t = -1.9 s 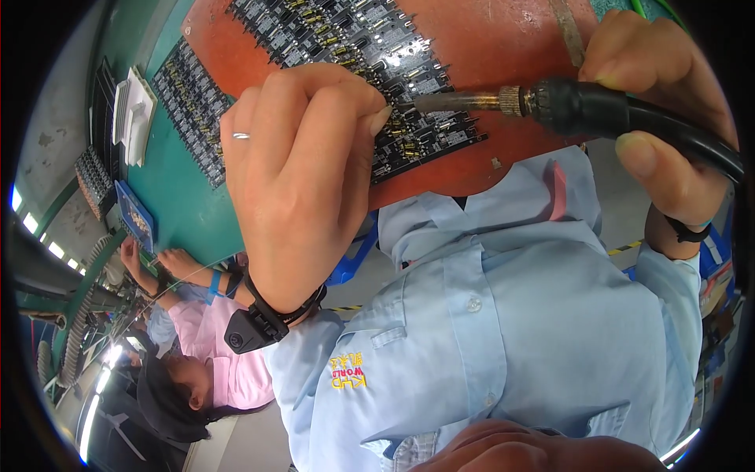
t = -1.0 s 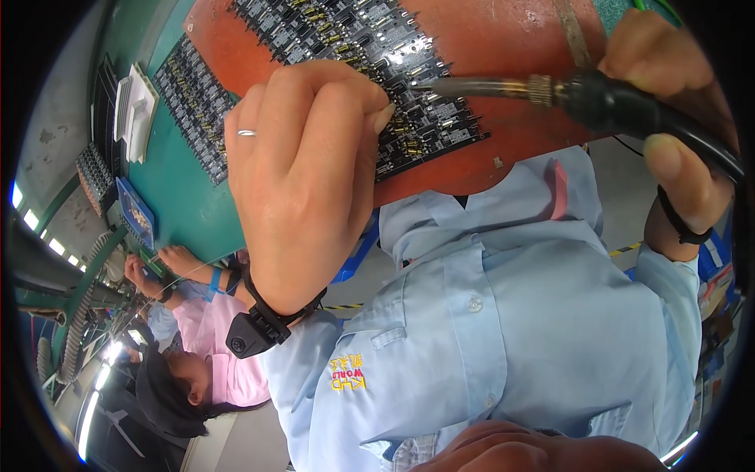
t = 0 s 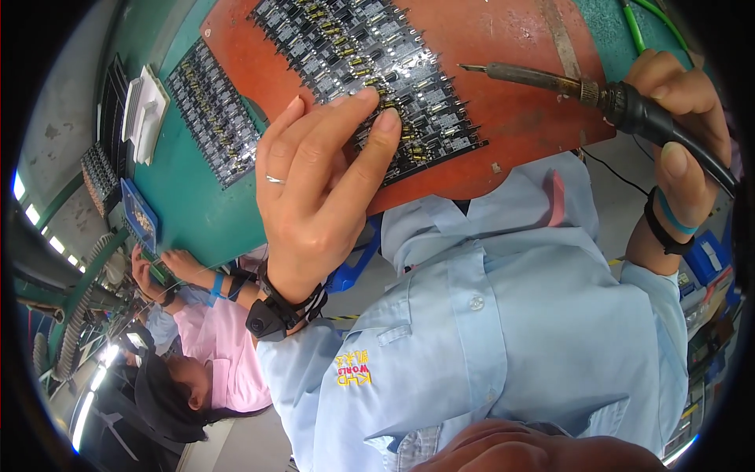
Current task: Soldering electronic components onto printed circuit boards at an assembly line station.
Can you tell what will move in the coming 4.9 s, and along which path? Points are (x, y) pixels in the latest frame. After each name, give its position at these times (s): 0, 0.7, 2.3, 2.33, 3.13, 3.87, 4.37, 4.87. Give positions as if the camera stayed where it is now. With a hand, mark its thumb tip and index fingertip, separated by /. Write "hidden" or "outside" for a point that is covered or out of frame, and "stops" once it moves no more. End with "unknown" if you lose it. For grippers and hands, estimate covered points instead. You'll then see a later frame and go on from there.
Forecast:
black-handled soldering iron: (629, 109) (680, 106) (626, 141) (620, 141) (555, 112) (563, 109) (549, 110) (545, 112)
thin silver solder wire: hidden hidden (233, 232) (233, 224) (246, 211) (248, 212) (239, 215) (228, 217)
left hand: (343, 144)/(386, 116) (263, 225)/(250, 198) (374, 182)/(355, 171) (376, 175)/(356, 165) (383, 142)/(373, 137) (382, 138)/(370, 138) unknown
right hand: (668, 160)/(643, 81) (702, 154)/(689, 104) (654, 195)/(657, 100) (644, 206)/(653, 111) (589, 178)/(581, 81) (603, 179)/(590, 80) (591, 176)/(575, 79) (586, 178)/(571, 88)

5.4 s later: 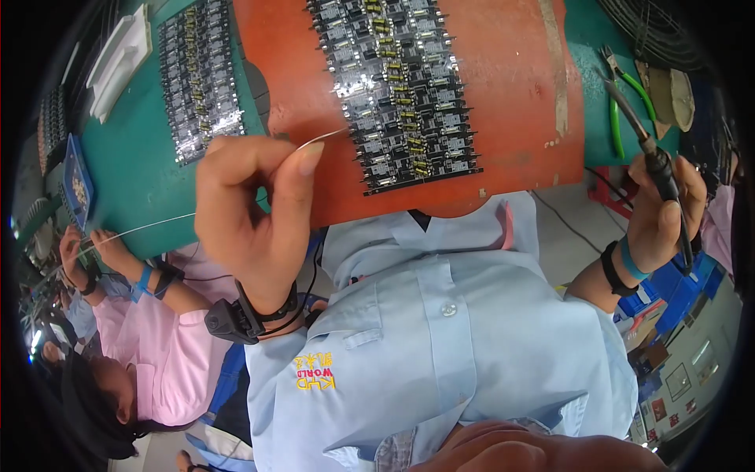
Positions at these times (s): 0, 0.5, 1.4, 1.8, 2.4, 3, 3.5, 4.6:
black-handled soldering iron: (659, 168) (613, 176) (604, 132) (605, 127) (677, 182) (697, 191) (667, 170) (571, 165)
black circuit board panel: (396, 83) (396, 83) (396, 83) (396, 83) (391, 59) (406, 115) (415, 118) (415, 118)
thin silver solder wire: (177, 218) (182, 175) (163, 161) (166, 164) (126, 162) (122, 151) (177, 180) (198, 130)
left hand: (308, 153)/(279, 153) (371, 138)/(365, 129) (357, 110)/(348, 106) (359, 118)/(354, 113) (327, 51)/(319, 45) (342, 44)/(337, 47) (370, 132)/(359, 128) (385, 143)/(379, 130)
right hand: (666, 218)/(672, 163) (631, 231)/(641, 159) (610, 185)/(623, 126) (616, 168)/(626, 120) (678, 213)/(685, 183) (680, 202)/(692, 186) (672, 191)/(686, 151) (575, 217)/(596, 149)

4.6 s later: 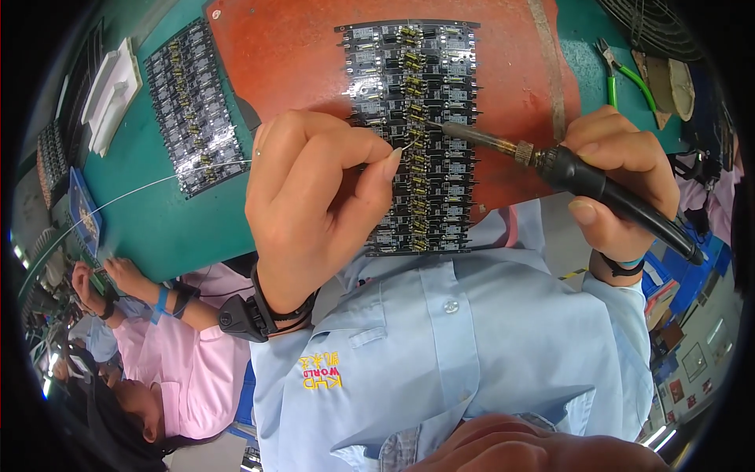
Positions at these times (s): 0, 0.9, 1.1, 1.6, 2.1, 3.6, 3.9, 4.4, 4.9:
black-handled soldering iron: (564, 169) (561, 172) (560, 172) (577, 181) (571, 192) (588, 180) (581, 166) (563, 157) (563, 156)
thin silver solder wire: (201, 169) (205, 191) (203, 188) (202, 184) (207, 195) (203, 203) (194, 201) (196, 188) (199, 199)
left hand: (381, 161)/(373, 151) (380, 162)/(385, 165) (377, 156)/(383, 160) (383, 151)/(377, 155) (381, 152)/(380, 157) (388, 140)/(386, 144) (384, 137)/(383, 140) (381, 116)/(384, 108) (381, 137)/(387, 139)
right hand: (569, 221)/(588, 151) (566, 227)/(584, 158) (567, 229)/(585, 160) (583, 244)/(603, 172) (577, 249)/(597, 180) (585, 236)/(611, 167) (587, 217)/(608, 153) (573, 206)/(587, 144) unknown

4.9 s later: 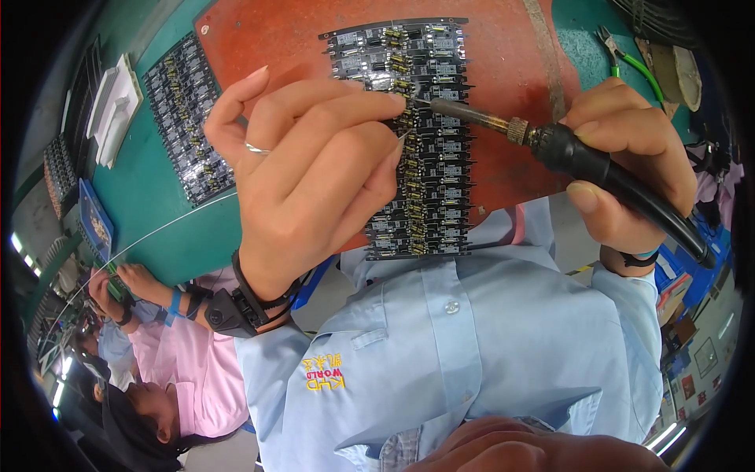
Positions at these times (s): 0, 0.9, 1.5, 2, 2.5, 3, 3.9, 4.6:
black-handled soldering iron: (561, 146) (561, 144) (599, 148) (590, 128) (568, 126) (561, 110) (571, 116) (561, 113)
thin silver solder wire: (198, 208) (203, 231) (187, 225) (174, 194) (181, 177) (189, 161) (187, 168) (187, 175)
left hand: (373, 137)/(377, 138) (371, 106)/(382, 110) (372, 124)/(371, 130) (362, 107)/(352, 99) unknown

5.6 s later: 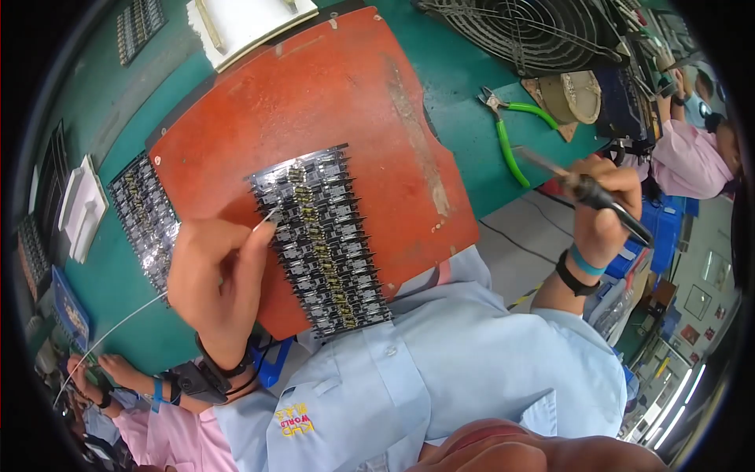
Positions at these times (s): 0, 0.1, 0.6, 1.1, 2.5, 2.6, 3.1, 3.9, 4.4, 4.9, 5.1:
black-handled soldering iron: (590, 191) (628, 188) (596, 190) (450, 207) (463, 181) (455, 180) (441, 177) (432, 181) (443, 180) stops
thin silver solder wire: (147, 304) (159, 311) (182, 322) (183, 305) (173, 296) (173, 294) (174, 287) (175, 285) (174, 276) stops
left hand: (271, 228)/(249, 233) (270, 223)/(251, 225) (298, 241)/(292, 233) (307, 234)/(301, 224) (286, 215)/(280, 213) (288, 214)/(284, 212) (289, 206)/(285, 203) (293, 226)/(294, 225) (293, 219)/(294, 220) (294, 214)/(294, 215) (296, 207)/(297, 209)
right hand: (604, 218)/(599, 184) (644, 209)/(631, 192) (619, 223)/(607, 183) (462, 242)/(468, 188) (486, 242)/(493, 157) (477, 236)/(482, 156) (464, 227)/(466, 153) (457, 230)/(458, 159) (468, 227)/(469, 153) (474, 233)/(474, 157) (475, 236)/(476, 158)

